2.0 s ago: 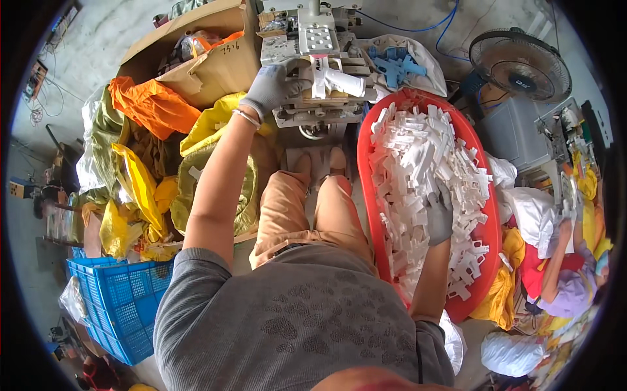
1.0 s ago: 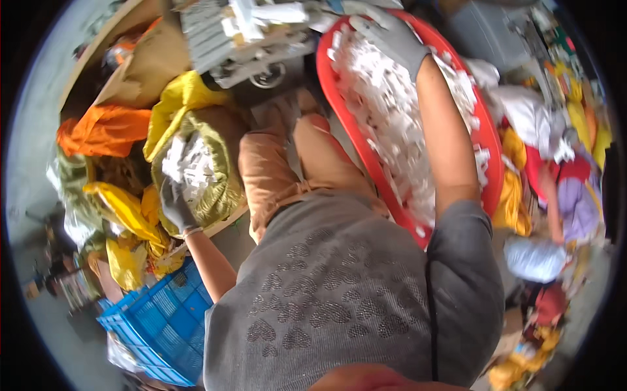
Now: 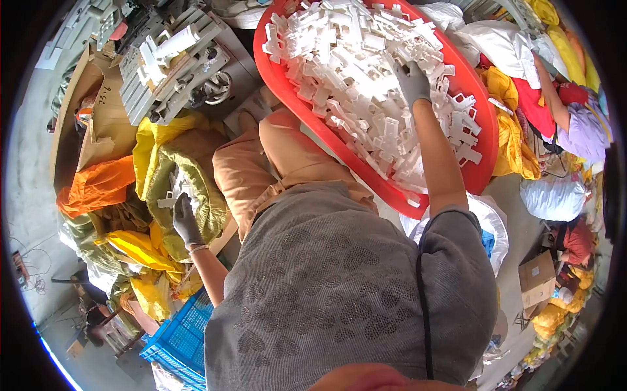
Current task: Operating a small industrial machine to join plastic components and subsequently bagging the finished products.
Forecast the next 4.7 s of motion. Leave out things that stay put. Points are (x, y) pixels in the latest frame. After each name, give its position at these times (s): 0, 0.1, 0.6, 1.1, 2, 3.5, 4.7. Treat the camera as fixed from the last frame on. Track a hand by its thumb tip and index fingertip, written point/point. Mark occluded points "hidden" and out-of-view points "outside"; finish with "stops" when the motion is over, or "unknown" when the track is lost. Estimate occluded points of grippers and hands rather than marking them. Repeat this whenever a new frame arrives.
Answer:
white plastic toy gun shell: hidden (374, 93) (370, 94) (348, 51) (170, 50) (170, 50) (137, 178)
left hand: (183, 199)/(183, 194) (184, 194)/(185, 190) (150, 164)/(147, 157) (156, 75)/(144, 62) (164, 224)/(161, 221) (167, 170)/(164, 164) (141, 200)/(135, 198)
right hand: (393, 69)/(402, 67) (391, 81)/(398, 78) (383, 105)/(379, 90) (371, 67)/(366, 54) (242, 16)/(238, 9) (392, 107)/(395, 95) (202, 32)/(188, 29)

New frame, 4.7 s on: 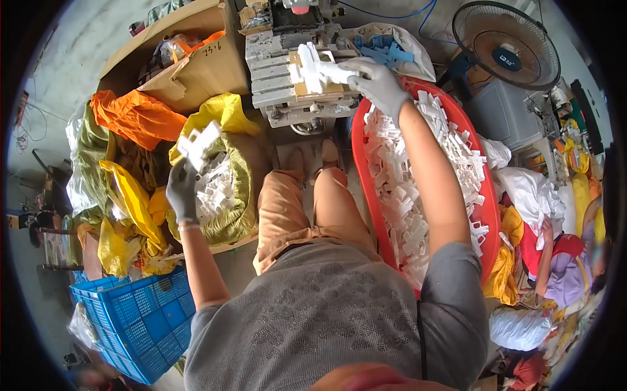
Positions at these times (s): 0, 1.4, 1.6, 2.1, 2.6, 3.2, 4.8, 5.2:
white plastic toy gun shell: (320, 70) (320, 72) (320, 72) (320, 72) (320, 72) (236, 102) hidden hidden
white plastic toy gun shell: hidden hidden hidden (384, 156) (388, 192) (326, 65) (319, 72) (319, 72)
left hand: (190, 167)/(184, 160) (228, 188)/(229, 182) (224, 195)/(225, 189) (226, 198)/(227, 193) (271, 92)/(269, 79) (220, 127)/(212, 115) (240, 187)/(242, 181) (236, 202)/(236, 196)
right hand: (350, 77)/(340, 65) (402, 174)/(399, 172) (385, 154)/(390, 148) (394, 162)/(397, 150) (390, 206)/(391, 196) (354, 85)/(351, 61) (410, 164)/(414, 160) (413, 135)/(414, 119)

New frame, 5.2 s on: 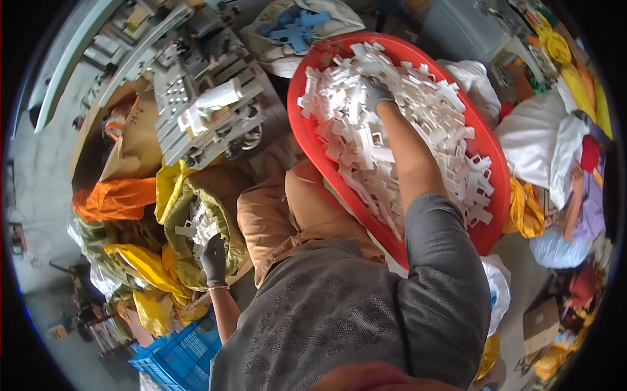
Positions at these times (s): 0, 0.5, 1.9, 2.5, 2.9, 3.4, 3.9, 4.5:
white plastic toy gun shell: hidden (400, 148) (196, 113) (196, 113) (196, 113) (196, 113) (164, 122) hidden
white plastic toy gun shell: hidden hidden hidden hidden hidden (404, 127) (284, 68) (203, 103)
left hand: (218, 241)/(217, 235) (174, 188)/(170, 179) (189, 247)/(186, 245) (207, 246)/(208, 243) (204, 244)/(205, 240) (169, 174)/(163, 165) (172, 139)/(158, 130) (184, 247)/(179, 243)
right hand: (367, 95)/(362, 78) (414, 140)/(406, 126) (350, 92)/(349, 81) (387, 156)/(389, 147) (401, 154)/(415, 141) (412, 137)/(410, 129) (317, 92)/(311, 71) (251, 99)/(233, 77)

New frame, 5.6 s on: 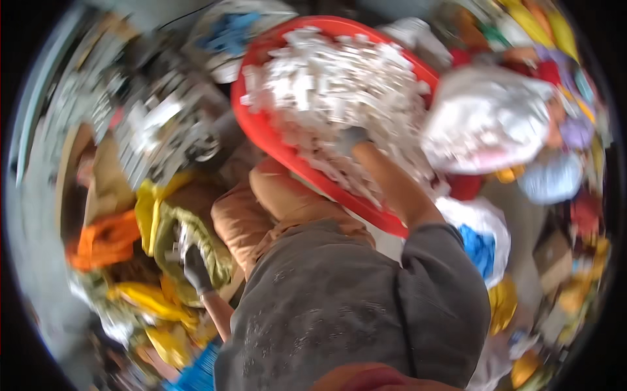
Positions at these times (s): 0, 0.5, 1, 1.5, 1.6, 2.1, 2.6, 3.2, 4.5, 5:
white plastic toy gun shell: (155, 119) (155, 119) (137, 125) hidden hidden hidden hidden hidden hidden hidden
white plastic toy gun shell: hidden (339, 110) (246, 75) (164, 114) (162, 113) (157, 117) (157, 117) (157, 117) (157, 117) (125, 166)
white plastic toy gun shell: hidden hidden hidden hidden hidden hidden hidden hidden (344, 114) (171, 99)
left hand: (195, 251)/(195, 246) (138, 186)/(130, 177) (136, 155)/(123, 149) (169, 275)/(165, 272) (173, 267)/(170, 263) (183, 238)/(183, 232) (192, 233)/(191, 227) (198, 228)/(196, 223) (140, 174)/(129, 165) (135, 191)/(121, 186)
right hand: (329, 144)/(337, 137) (359, 118)/(349, 111) (281, 89)/(273, 72) (189, 105)/(169, 100) (187, 109)/(168, 96) (324, 181)/(320, 172) (378, 179)/(377, 174) (409, 176)/(425, 162) (363, 126)/(360, 111) (223, 86)/(213, 71)

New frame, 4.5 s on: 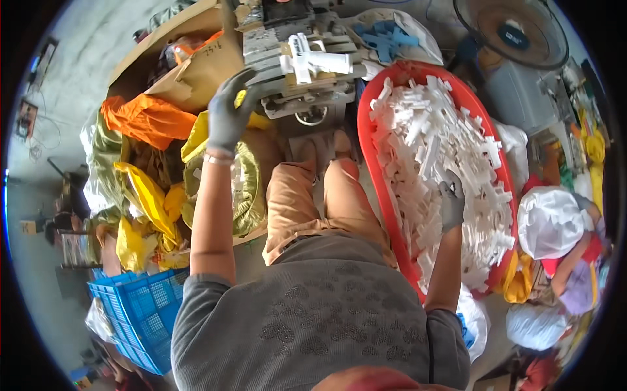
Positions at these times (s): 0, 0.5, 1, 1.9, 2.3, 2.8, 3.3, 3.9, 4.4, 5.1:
white plastic toy gun shell: (313, 61) (249, 72) hidden hidden hidden hidden hidden hidden hidden hidden
white plastic toy gun shell: (438, 166) (345, 56) (309, 60) (311, 61) (311, 61) (311, 61) (304, 48) hidden hidden hidden
white plastic toy gun shell: hidden hidden hidden hidden (403, 168) (438, 205) (445, 135) (316, 59) (299, 56) (299, 56)
left hand: (257, 90)/(251, 74) (234, 100)/(224, 86) (216, 173)/(214, 166) (257, 187)/(258, 179) (264, 185)/(265, 179) (255, 151)/(255, 142) (279, 65)/(271, 49) (196, 196)/(194, 190) (234, 175)/(234, 168) (245, 183)/(246, 177)
right hand: (441, 184)/(446, 171) (383, 80)/(380, 62) (342, 67)/(337, 50) (421, 180)/(412, 170) (425, 169)/(421, 154) (445, 207)/(450, 192) (456, 157)/(457, 141) (336, 65)/(329, 52) (431, 138)/(434, 129) (398, 176)/(394, 165)

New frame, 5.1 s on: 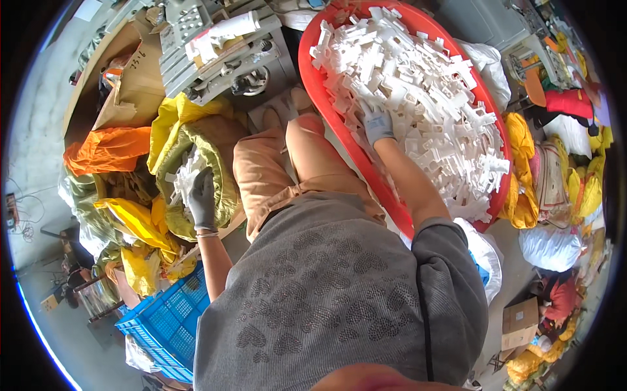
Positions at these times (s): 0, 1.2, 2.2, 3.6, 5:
white plastic toy gun shell: (218, 36) (206, 28) hidden hidden hidden
white plastic toy gun shell: hidden (346, 33) (210, 38) (210, 38) hidden
white plastic toy gun shell: hidden hidden hidden (394, 71) (213, 37)
left hand: (206, 178)/(207, 171) (172, 69)/(160, 58) (188, 207)/(187, 204) (185, 72)/(176, 54) (198, 193)/(196, 190)
right hand: (365, 119)/(358, 109) (385, 57)/(383, 42) (399, 67)/(398, 65) (395, 95)/(396, 80) (380, 109)/(381, 95)

